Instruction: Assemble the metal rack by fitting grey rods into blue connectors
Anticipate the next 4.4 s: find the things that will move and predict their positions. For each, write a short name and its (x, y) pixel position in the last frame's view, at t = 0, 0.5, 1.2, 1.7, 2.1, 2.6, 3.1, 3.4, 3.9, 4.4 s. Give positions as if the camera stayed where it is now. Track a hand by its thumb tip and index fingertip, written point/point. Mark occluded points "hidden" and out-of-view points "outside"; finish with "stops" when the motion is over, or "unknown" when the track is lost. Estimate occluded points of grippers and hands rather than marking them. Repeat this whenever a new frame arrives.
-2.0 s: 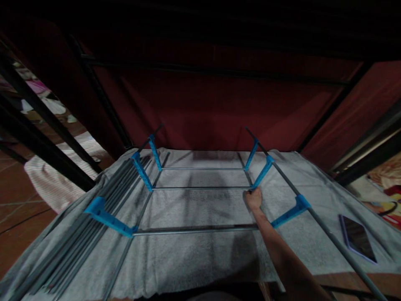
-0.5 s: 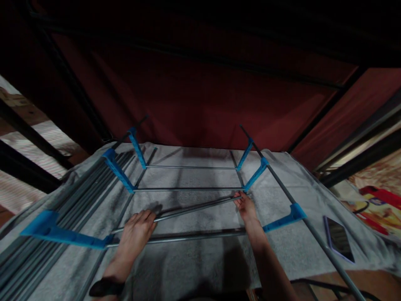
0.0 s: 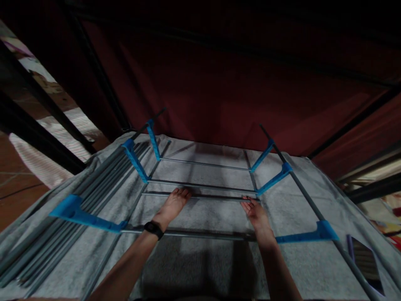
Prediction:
grey metal rod: (200, 196) (202, 195) (200, 193) (206, 193) (202, 189) (201, 186) (198, 175) (196, 175) (200, 177) (200, 178)
left hand: (183, 199)/(190, 197) (186, 198)/(195, 195) (191, 198)/(202, 192) (192, 198)/(203, 193) (192, 194)/(202, 189) (188, 190)/(197, 185) (183, 177)/(192, 174) (186, 177)/(194, 174) (192, 179)/(198, 176) (197, 175)/(198, 173)

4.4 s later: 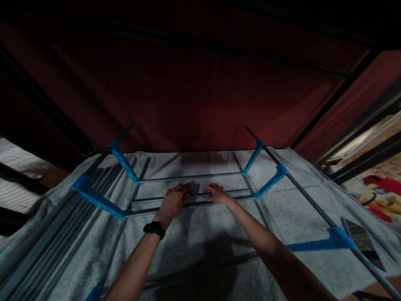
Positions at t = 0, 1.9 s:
grey metal rod: (192, 195) (189, 180)
right hand: (206, 200)/(204, 194) (180, 181)/(179, 181)

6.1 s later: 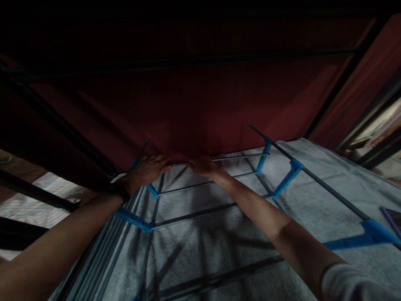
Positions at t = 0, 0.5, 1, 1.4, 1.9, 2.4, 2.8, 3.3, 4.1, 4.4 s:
left hand: (168, 168)/(171, 161) (191, 165)/(195, 160) (194, 166)/(198, 158) (234, 162)/(237, 154) (263, 155)/(264, 156) (265, 148)/(267, 147) (263, 145)/(263, 147) (263, 147)/(263, 149) (259, 144)/(259, 146) (259, 146)/(259, 148)
right hand: (185, 164)/(188, 165) (197, 164)/(193, 158) (266, 135)/(265, 130) (265, 140)/(263, 142) (264, 140)/(264, 142) (266, 139)/(265, 142) (263, 139)/(260, 142) stops

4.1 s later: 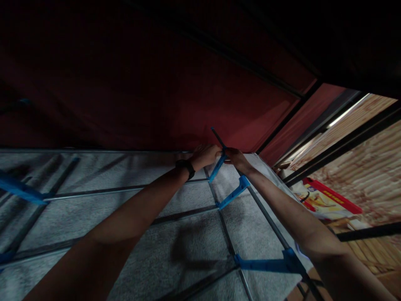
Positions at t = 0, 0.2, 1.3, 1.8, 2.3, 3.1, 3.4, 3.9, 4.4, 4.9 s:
grey metal rod: (141, 150) (139, 152) (139, 153) (138, 153) (139, 152) (138, 152) (139, 152) (128, 154) stops
left hand: (221, 154)/(221, 155) (221, 156)/(220, 158) (219, 155)/(219, 157) (219, 156)/(219, 155) (219, 156)/(218, 158) (220, 157)/(217, 159) (219, 158)/(216, 160) (205, 159)/(206, 153) (187, 159)/(182, 159) (189, 159)/(184, 158)

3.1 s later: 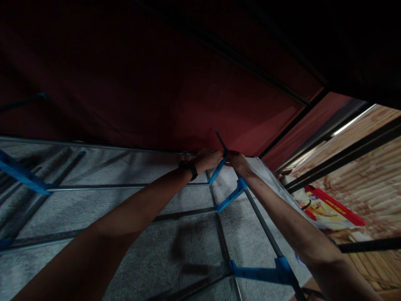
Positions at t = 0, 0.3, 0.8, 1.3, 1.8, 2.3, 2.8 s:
grey metal rod: (145, 149) (146, 149) (139, 149) (144, 150) (141, 150) (138, 148) (136, 150)
left hand: (223, 159)/(220, 161) (223, 159)/(220, 161) (209, 160)/(210, 154) (191, 159)/(186, 159) (193, 159)/(188, 158) (193, 156)/(187, 155) (169, 164)/(177, 153)

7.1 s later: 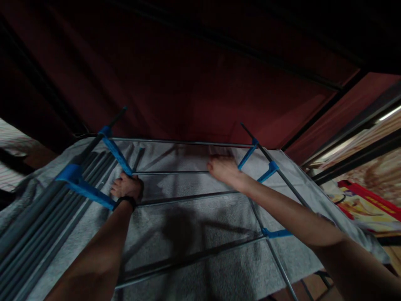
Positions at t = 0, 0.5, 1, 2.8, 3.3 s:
right hand: (210, 162)/(212, 161) (185, 177)/(181, 175) (176, 178)/(179, 176) (179, 177)/(178, 176) (180, 176)/(178, 177)

